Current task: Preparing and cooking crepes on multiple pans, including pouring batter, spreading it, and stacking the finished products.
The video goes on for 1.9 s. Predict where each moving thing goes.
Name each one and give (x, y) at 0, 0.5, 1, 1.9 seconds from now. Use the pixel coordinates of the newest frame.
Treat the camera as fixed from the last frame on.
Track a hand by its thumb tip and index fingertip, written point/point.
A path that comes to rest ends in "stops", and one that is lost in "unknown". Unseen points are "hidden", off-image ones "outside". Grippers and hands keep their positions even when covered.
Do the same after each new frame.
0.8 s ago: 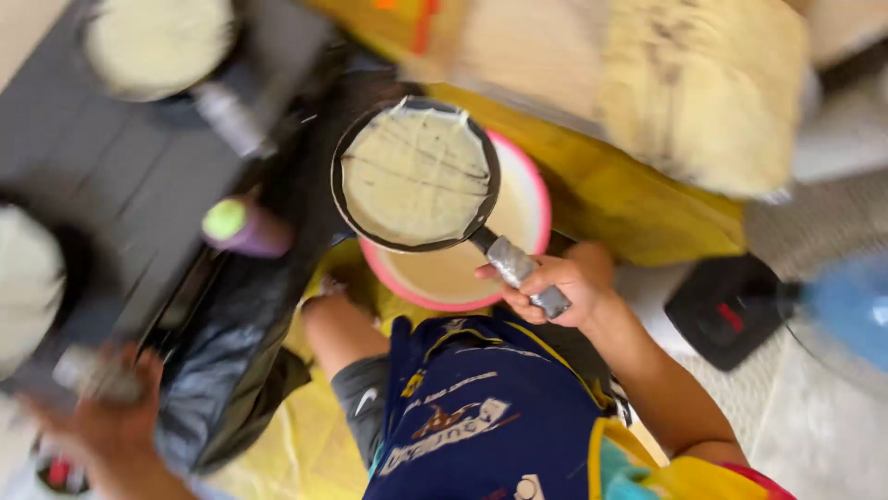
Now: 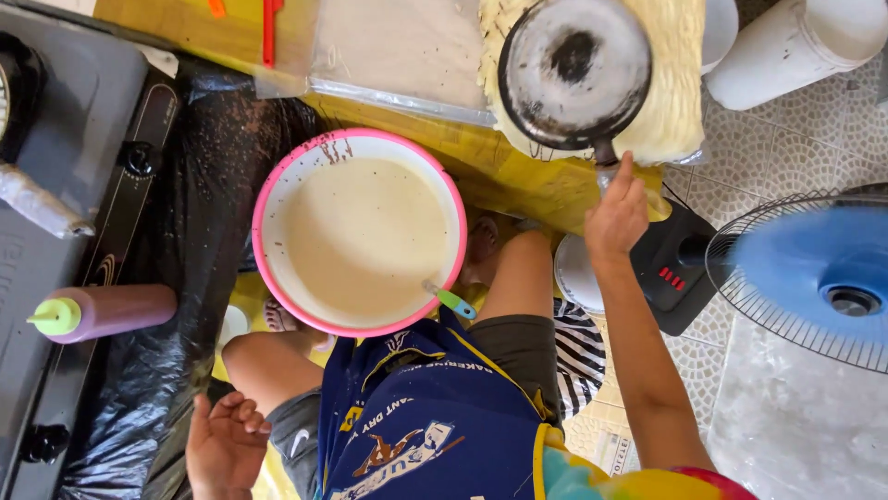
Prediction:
black frying pan with foil-wrapped handle: (574, 72) (289, 128) (175, 86) (529, 3)
thin crepe with chocolate stripes: (455, 130) (566, 94) (566, 94) (541, 92)
left hand: (198, 399)/(235, 402) (411, 339)/(385, 293) (390, 261)/(379, 252) (505, 134)/(502, 113)
right hand: (611, 197)/(630, 155) (436, 251)/(399, 276) (445, 207)/(450, 207) (559, 137)/(559, 124)

